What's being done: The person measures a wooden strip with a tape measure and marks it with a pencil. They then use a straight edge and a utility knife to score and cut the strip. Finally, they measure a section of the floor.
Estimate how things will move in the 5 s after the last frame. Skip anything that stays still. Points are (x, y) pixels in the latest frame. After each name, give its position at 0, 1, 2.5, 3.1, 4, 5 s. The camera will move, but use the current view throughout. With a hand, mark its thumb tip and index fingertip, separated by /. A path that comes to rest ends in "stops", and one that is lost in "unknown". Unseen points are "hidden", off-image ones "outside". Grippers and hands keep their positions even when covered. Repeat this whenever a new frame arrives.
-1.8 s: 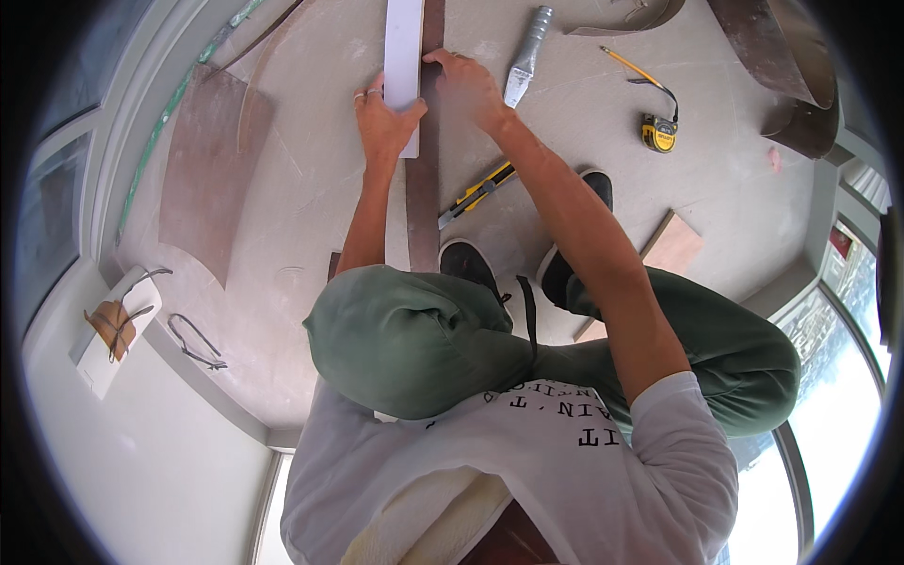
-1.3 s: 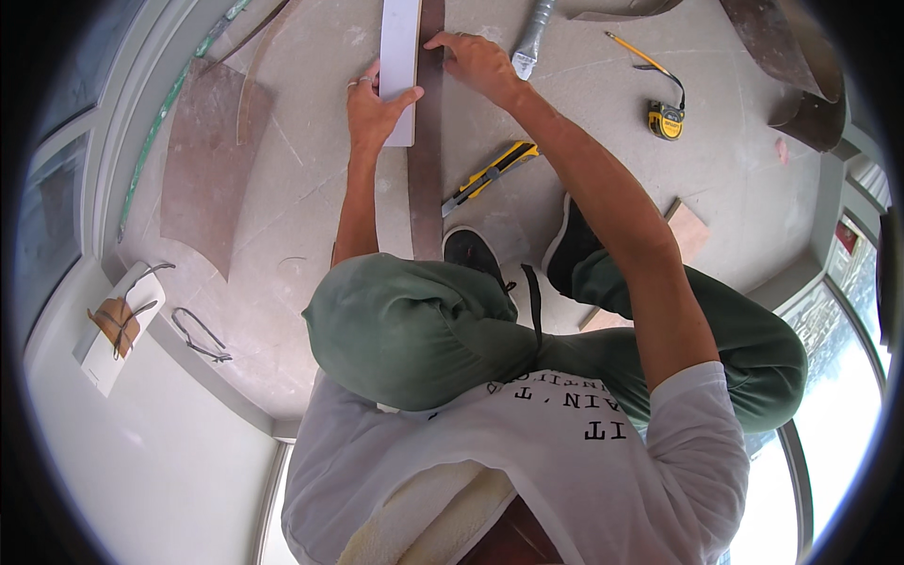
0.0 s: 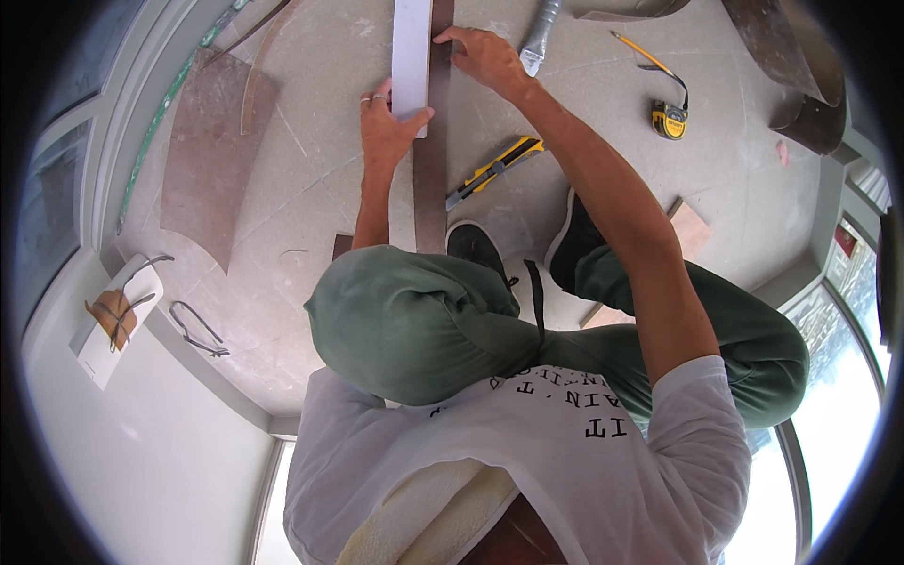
long brown wood veneer strip: (434, 124) (438, 108) (439, 103) (436, 105) (435, 110) (436, 103)
left hand: (431, 111)/(394, 83) (432, 111)/(395, 81) (433, 111)/(395, 81) (408, 67)/(392, 46) (405, 17)/outside outside
right hand: (456, 57)/(442, 40) (454, 59)/(438, 42) (452, 57)/(443, 41) (426, 68)/(431, 44) (393, 156)/(433, 137) (393, 137)/(431, 121)

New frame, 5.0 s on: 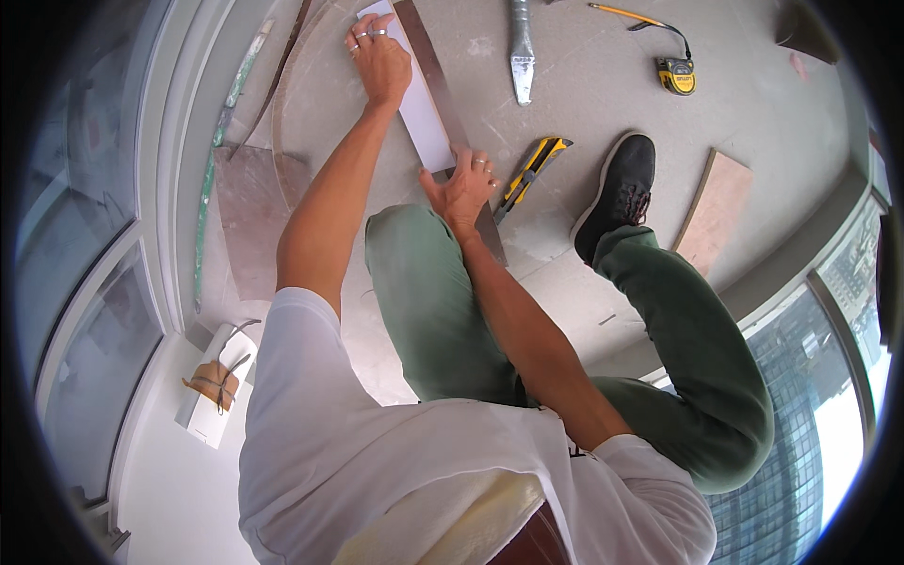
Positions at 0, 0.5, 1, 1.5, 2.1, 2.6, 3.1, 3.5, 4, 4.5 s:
left hand: (387, 38)/(391, 16) (385, 36)/(391, 14) (403, 32)/(385, 12) (409, 33)/(389, 9) (411, 33)/(385, 10) (414, 33)/(390, 10) (411, 33)/(386, 13) stops

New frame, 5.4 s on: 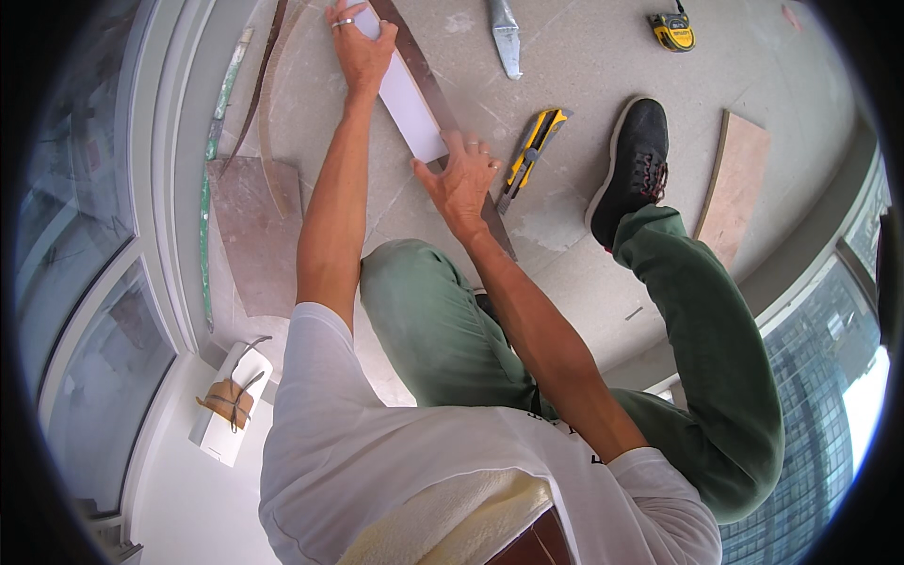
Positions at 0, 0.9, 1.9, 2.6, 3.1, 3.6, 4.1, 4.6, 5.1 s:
knife with gray taped handle: (504, 23) (504, 23) (416, 38) (410, 37) (470, 142) (482, 155) (410, 38) (404, 36) (475, 150)
left hand: (387, 25)/(361, 4) (390, 72)/(364, 7) (391, 76)/(366, 12) (377, 48)/(367, 12) (394, 72)/(366, 14) unknown
right hand: (421, 166)/(446, 141) (477, 51)/(470, 31) (401, 22)/(414, 23) (392, 49)/(403, 25) (449, 123)/(457, 115) (464, 140)/(470, 126) (394, 40)/(404, 24) (391, 29)/(399, 23) (454, 142)/(460, 123)

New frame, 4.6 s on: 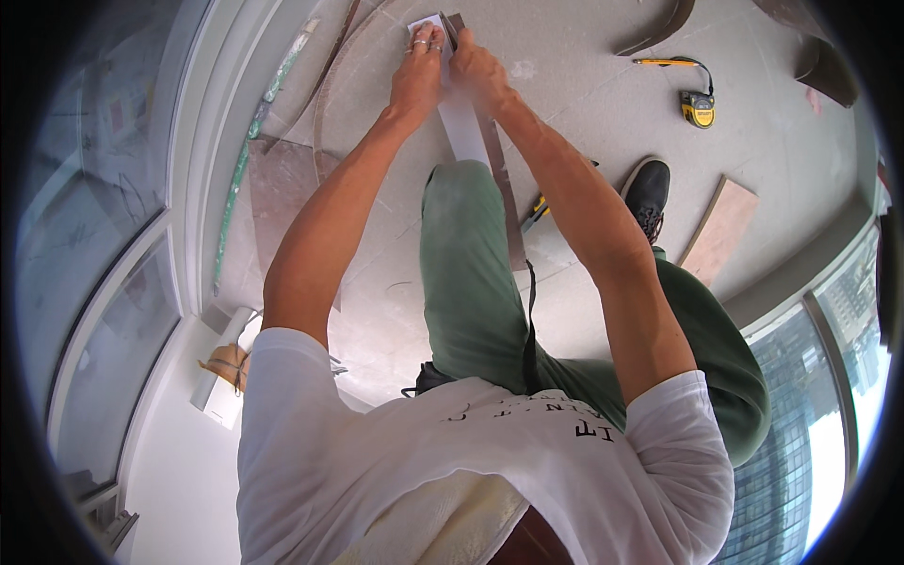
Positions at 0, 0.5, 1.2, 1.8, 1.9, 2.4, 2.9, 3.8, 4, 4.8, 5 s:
knife with gray taped handle: (460, 54) (506, 169) (480, 75) (463, 51) (462, 51) (479, 105) (513, 188) (463, 56) (461, 52) (533, 166) (557, 88)
left hand: (448, 89)/(438, 28) (454, 93)/(437, 29) (447, 91)/(435, 29) (432, 63)/(435, 29) (433, 65)/(435, 29) (450, 93)/(433, 28) stops
right hand: (457, 54)/(463, 48) (493, 164)/(500, 148) (477, 85)/(486, 80) (460, 53)/(468, 49) (459, 53)/(466, 49) (474, 111)/(485, 102) (506, 186)/(513, 174) (457, 57)/(466, 53) (457, 54)/(467, 48) (526, 170)/(535, 164) (549, 99)/(561, 83)

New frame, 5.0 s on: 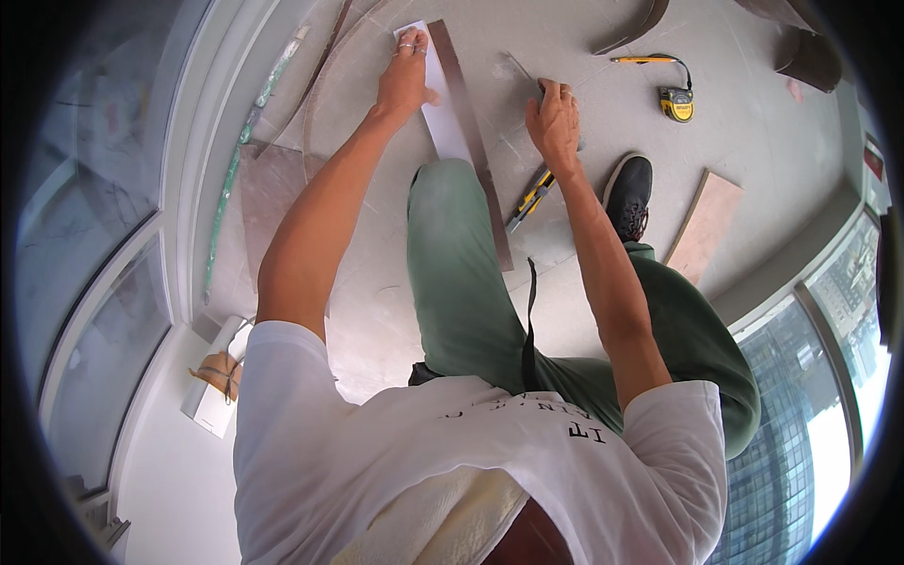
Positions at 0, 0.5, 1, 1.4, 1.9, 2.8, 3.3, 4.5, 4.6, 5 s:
knife with gray taped handle: (540, 89) (547, 58) (547, 58) (547, 58) (547, 57) (471, 72) (449, 55) (468, 79) (458, 55) (449, 53)
left hand: (434, 97)/(420, 33) (431, 96)/(421, 34) (431, 90)/(423, 34) (429, 84)/(421, 33) (432, 98)/(420, 34) (432, 92)/(422, 32) (427, 84)/(422, 31) (434, 95)/(423, 32) (431, 94)/(421, 32) (417, 71)/(423, 34)
right hand: (531, 100)/(543, 84) (432, 55)/(456, 42) (428, 51)/(453, 43) (428, 50)/(450, 43) (517, 61)/(530, 35) (461, 78)/(473, 75) (441, 60)/(452, 55) (462, 91)/(472, 85) (451, 64)/(462, 58) (446, 57)/(456, 51)

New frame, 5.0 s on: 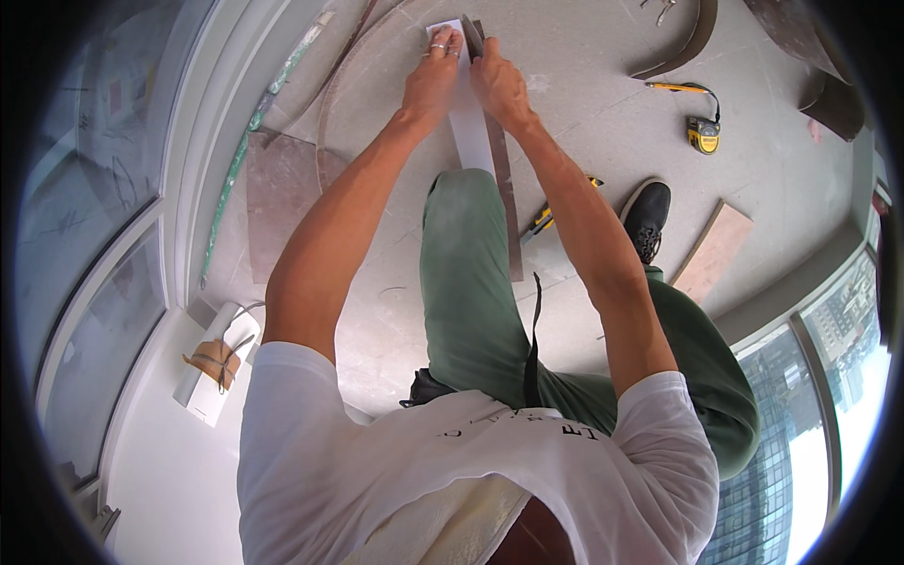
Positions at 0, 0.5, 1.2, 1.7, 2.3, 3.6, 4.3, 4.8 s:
knife with gray taped handle: (480, 56) (480, 66) (555, 164) (586, 56) stops
left hand: (445, 71)/(454, 33) (459, 98)/(454, 34) (462, 99)/(455, 31) (451, 89)/(454, 35) (455, 84)/(455, 33) (461, 99)/(455, 34) stops
right hand: (477, 61)/(487, 55) (473, 72)/(484, 65) (548, 172)/(555, 161) (460, 69)/(494, 51) (463, 65)/(488, 55) (473, 112)/(502, 92) stops

